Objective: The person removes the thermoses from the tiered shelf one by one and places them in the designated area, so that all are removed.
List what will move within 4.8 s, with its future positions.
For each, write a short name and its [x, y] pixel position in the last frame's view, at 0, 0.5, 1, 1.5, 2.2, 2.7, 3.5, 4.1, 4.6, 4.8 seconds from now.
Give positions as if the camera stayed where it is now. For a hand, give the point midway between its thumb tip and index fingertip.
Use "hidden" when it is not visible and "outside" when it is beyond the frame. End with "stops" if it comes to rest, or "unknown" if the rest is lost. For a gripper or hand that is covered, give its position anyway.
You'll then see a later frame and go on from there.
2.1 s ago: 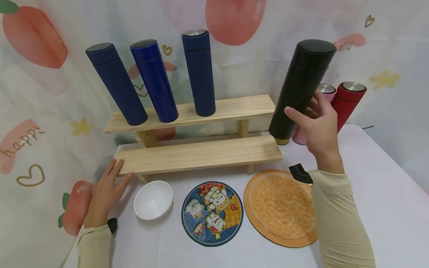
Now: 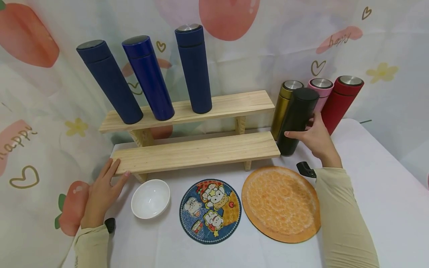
right hand: [302, 121] [301, 123] [304, 116] [319, 99] [329, 89] [311, 91] [264, 105] [232, 107] [215, 91] [213, 84]

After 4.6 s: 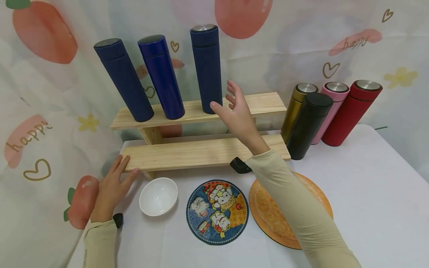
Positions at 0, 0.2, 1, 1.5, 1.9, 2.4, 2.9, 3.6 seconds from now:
navy thermos with silver lid: [208, 70] [208, 70] [208, 69] [208, 70] [212, 74] [223, 84] [236, 95] [263, 106]
right hand: [227, 91] [225, 84] [218, 76] [219, 78] [222, 82] [233, 93] [245, 104] [270, 114]

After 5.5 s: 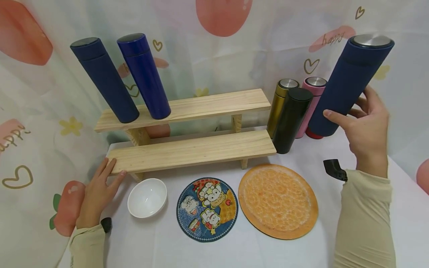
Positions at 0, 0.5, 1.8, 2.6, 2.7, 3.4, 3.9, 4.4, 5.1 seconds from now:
navy thermos with silver lid: [347, 86] [333, 102] [317, 121] stops
right hand: [344, 97] [336, 108] [323, 125] [323, 122] [325, 119] [353, 93] [355, 85] [307, 96] [220, 117]

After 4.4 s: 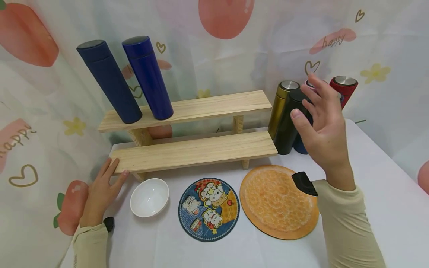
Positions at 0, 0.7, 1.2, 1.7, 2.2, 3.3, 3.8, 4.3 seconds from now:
glossy royal blue thermos: [149, 78] [149, 78] [149, 78] [149, 78] [149, 78] [149, 79] [153, 84] [163, 88]
right hand: [308, 97] [222, 117] [188, 111] [175, 102] [168, 93] [163, 88] [168, 94] [179, 100]

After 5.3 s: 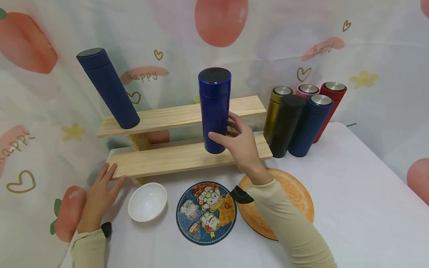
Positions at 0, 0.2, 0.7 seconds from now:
glossy royal blue thermos: [214, 111] [228, 114] [253, 110]
right hand: [225, 121] [237, 123] [259, 122]

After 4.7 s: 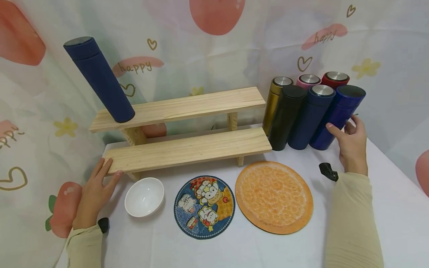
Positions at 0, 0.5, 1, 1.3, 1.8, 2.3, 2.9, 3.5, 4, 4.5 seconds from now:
right hand: [346, 118] [378, 100] [356, 86] [306, 95] [248, 115] [226, 125] [207, 122] [172, 117] [148, 107] [127, 94]

